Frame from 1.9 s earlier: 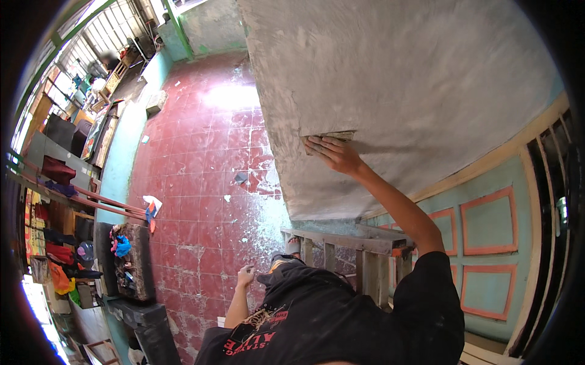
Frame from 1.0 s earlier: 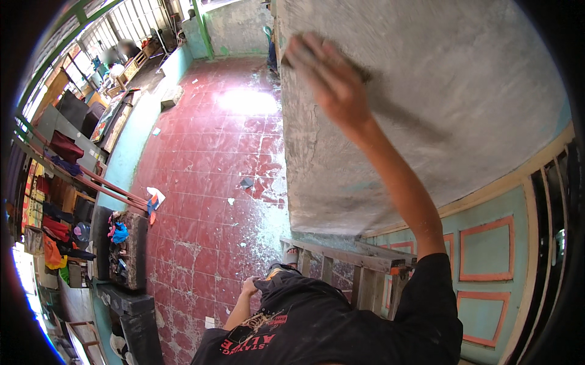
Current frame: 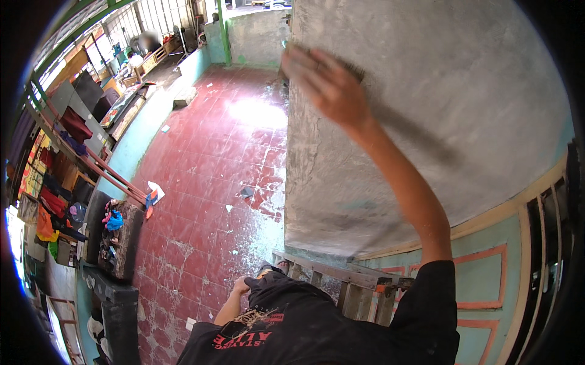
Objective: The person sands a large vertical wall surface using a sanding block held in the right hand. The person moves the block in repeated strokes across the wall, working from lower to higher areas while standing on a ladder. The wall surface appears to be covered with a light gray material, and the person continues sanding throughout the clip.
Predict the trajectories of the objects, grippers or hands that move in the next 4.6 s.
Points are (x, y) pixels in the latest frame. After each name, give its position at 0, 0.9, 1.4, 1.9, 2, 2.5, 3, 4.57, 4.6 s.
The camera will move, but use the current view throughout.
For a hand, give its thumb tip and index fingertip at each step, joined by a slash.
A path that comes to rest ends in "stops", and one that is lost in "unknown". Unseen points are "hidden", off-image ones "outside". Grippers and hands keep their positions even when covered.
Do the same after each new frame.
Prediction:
olive-brown sandpaper sheet: (322, 67) (312, 125) (311, 158) (331, 112) (334, 115) (328, 130) (328, 133) (341, 157) (345, 151)
left hand: (255, 282)/(251, 279) (250, 269)/(250, 268) (247, 289)/(244, 286) (247, 292)/(245, 290) (247, 291)/(245, 288) (243, 281)/(241, 280) (244, 292)/(242, 291) (244, 280)/(242, 279) (243, 280)/(242, 279)
right hand: (299, 73)/(287, 65) (296, 134)/(282, 125) (299, 165)/(287, 158) (315, 122)/(300, 112) (317, 125)/(303, 114) (313, 136)/(302, 127) (313, 138)/(303, 128) (331, 163)/(319, 156) (335, 156)/(322, 149)

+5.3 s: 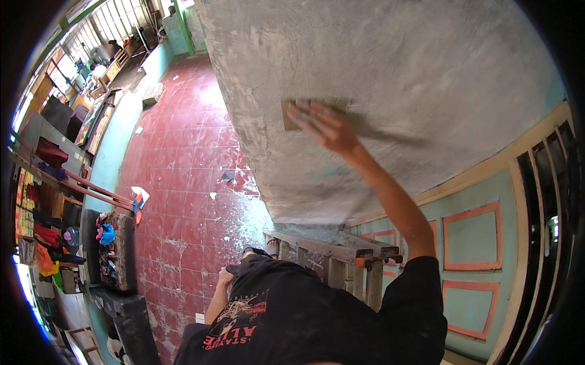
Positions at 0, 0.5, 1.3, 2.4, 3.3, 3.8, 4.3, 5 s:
olive-brown sandpaper sheet: (314, 113) (330, 92) (352, 131) (417, 67) (468, 99) (449, 51) (522, 84) hidden
left hand: (238, 270)/(235, 268) (235, 267)/(234, 264) (230, 260)/(228, 258) (226, 262)/(225, 260) (225, 254)/(225, 252) (182, 133)/(185, 119) (198, 102)/(208, 92) (194, 98)/(211, 93)
right hand: (308, 118)/(288, 114) (324, 99)/(304, 93) (347, 134)/(333, 129) (411, 72)/(395, 60) (460, 102)/(461, 87) (440, 54)/(437, 35) (513, 80)/(520, 78) unknown

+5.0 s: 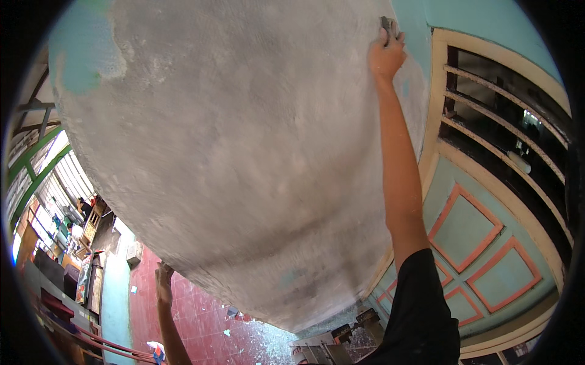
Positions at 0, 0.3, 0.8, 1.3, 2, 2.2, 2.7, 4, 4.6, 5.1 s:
olive-brown sandpaper sheet: (388, 29) (243, 18) outside outside outside outside hidden (95, 49) hidden hidden
left hand: (155, 264)/(167, 256) (159, 266)/(172, 258) (165, 267)/(176, 254) (169, 267)/(181, 257) (170, 267)/(184, 260) (176, 266)/(185, 259) (187, 264)/(187, 257) (187, 262)/(187, 256) (188, 265)/(185, 258) (192, 266)/(190, 258)
right hand: (377, 33)/(384, 20) (222, 39)/(215, 14) (351, 1)/outside (155, 8)/(134, 2) outside outside outside (82, 68)/(73, 50) (85, 64)/(73, 54) unknown

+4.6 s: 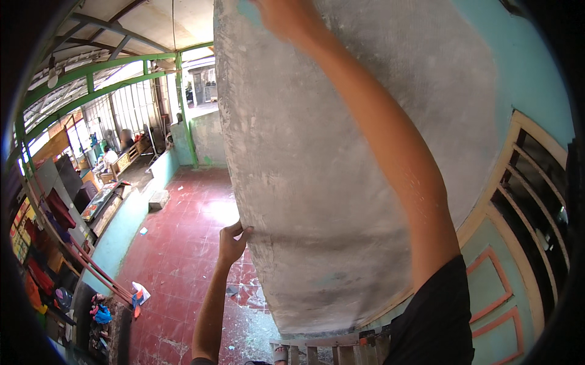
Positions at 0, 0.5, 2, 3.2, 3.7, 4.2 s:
olive-brown sandpaper sheet: hidden hidden hidden (371, 10) (461, 21) hidden
right hand: (259, 0)/outside outside outside (366, 9)/outside (458, 22)/(464, 18) outside

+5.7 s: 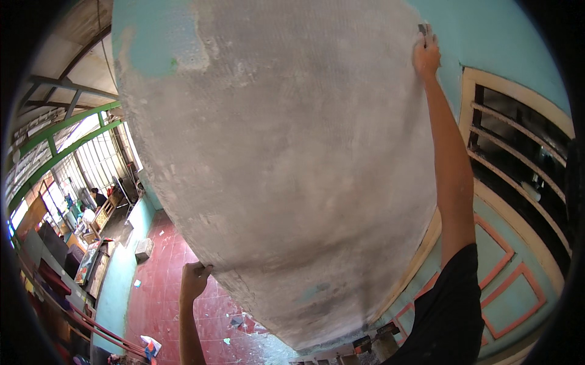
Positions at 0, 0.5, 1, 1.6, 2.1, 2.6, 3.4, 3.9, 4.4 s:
olive-brown sandpaper sheet: (423, 33) (216, 28) (394, 35) (270, 39) (406, 63) (292, 82) (203, 92) (186, 99) (143, 80)
right hand: (419, 32)/(424, 24) (188, 50)/(177, 36) (394, 44)/(393, 27) (249, 60)/(235, 39) (395, 79)/(393, 77) (287, 103)/(271, 84) (200, 115)/(175, 94) (185, 123)/(163, 107) (134, 89)/(126, 66)

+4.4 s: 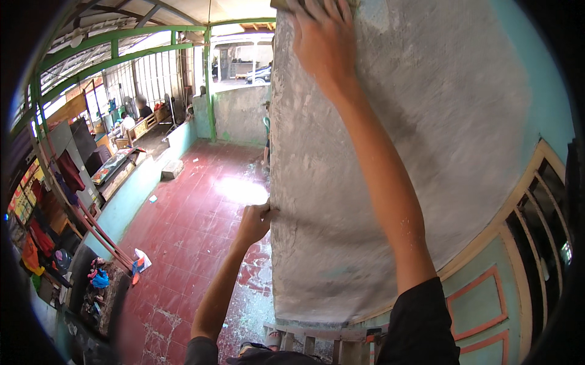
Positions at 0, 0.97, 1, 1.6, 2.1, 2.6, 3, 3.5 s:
olive-brown sandpaper sheet: (306, 5) hidden hidden (329, 192) (335, 163) (342, 125) (349, 107) (346, 157)
right hand: (294, 7)/outside (305, 36)/(300, 8) (308, 26)/outside (321, 198)/(314, 182) (364, 37)/(362, 10) (335, 138)/(328, 113) (341, 122)/(335, 95) (343, 165)/(336, 144)

